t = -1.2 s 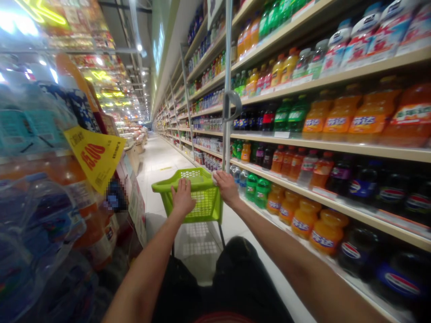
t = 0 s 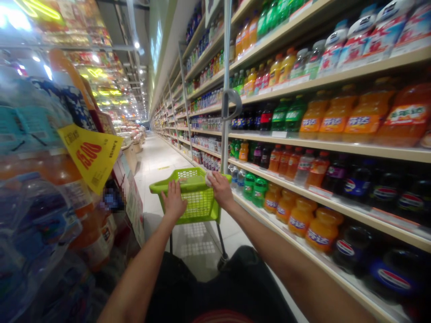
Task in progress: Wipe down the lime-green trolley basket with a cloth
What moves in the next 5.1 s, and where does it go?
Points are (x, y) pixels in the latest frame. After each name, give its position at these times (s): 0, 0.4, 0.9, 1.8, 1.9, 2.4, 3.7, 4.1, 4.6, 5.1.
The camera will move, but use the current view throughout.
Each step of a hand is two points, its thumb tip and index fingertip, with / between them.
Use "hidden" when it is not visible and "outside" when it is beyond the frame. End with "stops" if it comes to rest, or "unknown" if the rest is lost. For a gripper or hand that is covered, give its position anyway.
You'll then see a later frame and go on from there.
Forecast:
small white cloth: (209, 179) (198, 178) (198, 183) (176, 187) (189, 186) (168, 186) (189, 185) (177, 186) (185, 185) (184, 185)
left hand: (184, 199)/(178, 182) (196, 191)/(195, 175) (198, 188)/(197, 177) (175, 190)/(176, 181) (186, 189)/(188, 182) (167, 191)/(168, 182) (187, 187)/(189, 180) (176, 189)/(178, 180) (182, 191)/(184, 183) (180, 190)/(183, 182)
right hand: (212, 185)/(205, 178) (196, 183)/(197, 169) (204, 183)/(204, 174) (206, 188)/(205, 177) (207, 188)/(206, 178) (208, 190)/(206, 181) (208, 189)/(206, 179) (210, 187)/(208, 177) (206, 189)/(203, 178) (203, 189)/(200, 179)

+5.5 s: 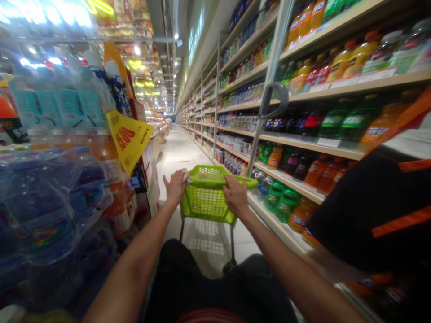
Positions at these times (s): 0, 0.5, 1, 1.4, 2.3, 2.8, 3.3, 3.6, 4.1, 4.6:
small white cloth: (186, 177) (180, 176) (183, 176) (218, 179) (234, 180) (217, 182) (233, 183) (238, 179) (225, 180) (224, 180)
left hand: (185, 180)/(188, 172) (179, 178)/(181, 171) (184, 178)/(186, 171) (213, 182)/(215, 173) (197, 185)/(194, 178) (197, 186)/(194, 178) (197, 186)/(194, 178) (197, 186)/(194, 178) (197, 186)/(193, 178) (211, 190)/(209, 178)
right hand: (224, 186)/(222, 176) (224, 186)/(223, 177) (225, 188)/(223, 179) (217, 183)/(215, 172) (236, 185)/(231, 178) (217, 186)/(215, 183) (236, 188)/(231, 177) (242, 186)/(236, 179) (231, 187)/(225, 179) (231, 187)/(224, 180)

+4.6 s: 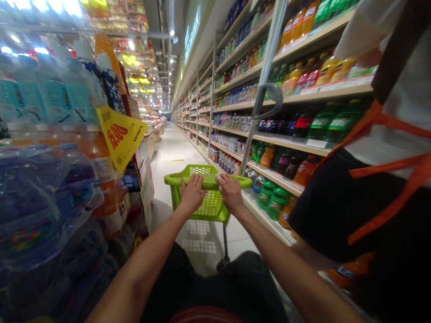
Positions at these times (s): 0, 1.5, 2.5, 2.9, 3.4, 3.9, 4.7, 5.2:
small white cloth: (219, 179) (237, 176) (228, 174) (212, 177) (227, 175) (240, 175) (214, 175) (245, 177)
left hand: (206, 189)/(204, 177) (200, 190)/(196, 176) (196, 190)/(191, 177) (197, 191)/(191, 177) (198, 190)/(192, 176) (205, 191)/(199, 175) stops
right hand: (225, 186)/(219, 179) (237, 181)/(232, 173) (230, 181)/(226, 173) (215, 186)/(208, 178) (229, 181)/(225, 172) (239, 180)/(236, 172) (218, 184)/(212, 178) (247, 180)/(243, 171)

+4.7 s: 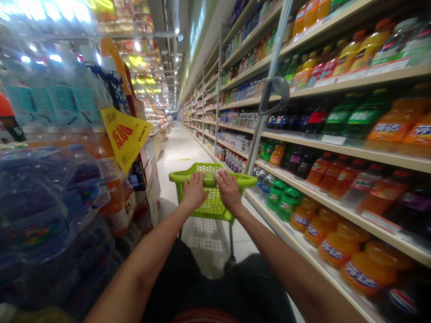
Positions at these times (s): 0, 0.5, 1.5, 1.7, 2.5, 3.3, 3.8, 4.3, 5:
small white cloth: (218, 175) (250, 176) (229, 176) (223, 175) (242, 175) (241, 176) (248, 176) (232, 174) (236, 171)
left hand: (207, 191)/(202, 173) (207, 191)/(202, 174) (205, 190)/(199, 174) (204, 189)/(199, 174) (197, 190)/(191, 175) (205, 191)/(200, 174) (208, 190)/(202, 173) (205, 191)/(199, 174) (208, 186)/(201, 170)
right hand: (222, 184)/(215, 177) (252, 180)/(248, 170) (232, 181)/(227, 174) (227, 182)/(221, 174) (244, 179)/(240, 172) (243, 180)/(238, 172) (250, 180)/(245, 171) (236, 181)/(231, 173) (233, 179)/(230, 170)

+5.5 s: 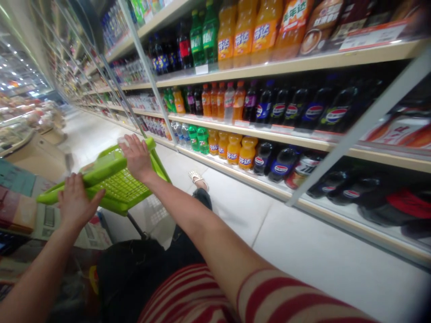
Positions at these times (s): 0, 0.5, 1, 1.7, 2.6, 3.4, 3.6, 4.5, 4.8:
lime-green shopping trolley: (120, 178) (119, 175) (116, 179) (109, 187) (110, 187) (109, 186) (111, 185) (116, 185) (115, 186)
small white cloth: (122, 143) (123, 141) (122, 151) (131, 146) (104, 164) (112, 158) (114, 163) (81, 186) (91, 177)
left hand: (100, 186)/(80, 172) (100, 182)/(84, 169) (102, 189)/(88, 174) (98, 197)/(83, 183) (97, 194)/(82, 183) (109, 164)/(106, 156) (112, 163)/(108, 158) (79, 196)/(77, 183) (88, 188)/(90, 175)
right hand: (126, 152)/(119, 144) (130, 150)/(121, 144) (132, 157)/(122, 151) (135, 154)/(126, 148) (114, 168)/(102, 164) (120, 162)/(112, 141) (126, 159)/(121, 151) (135, 168)/(123, 156) (136, 169)/(124, 157)

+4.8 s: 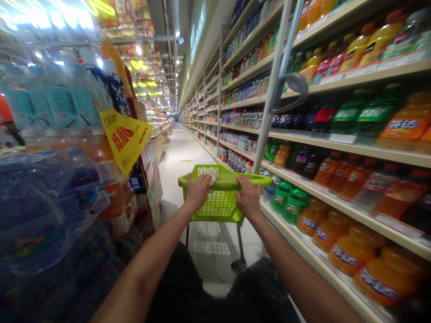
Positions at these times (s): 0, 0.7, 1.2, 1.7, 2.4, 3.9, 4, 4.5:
lime-green shopping trolley: (215, 193) (218, 194) (216, 193) (218, 191) (204, 188) (208, 184) stops
small white cloth: (211, 179) (211, 180) (194, 180) (213, 182) (232, 182) (219, 183) (211, 184) (200, 186)
left hand: (206, 185)/(211, 177) (205, 185)/(210, 178) (191, 182)/(195, 176) (210, 188)/(213, 180) (224, 190)/(230, 181) (214, 190)/(217, 183) (207, 190)/(210, 183) (197, 192)/(200, 184)
right hand: (240, 191)/(236, 177) (243, 192)/(238, 179) (239, 191)/(238, 179) (245, 179)/(245, 172) (239, 186)/(234, 180) (224, 188)/(222, 180) (225, 189)/(223, 181) (218, 194)/(214, 186)

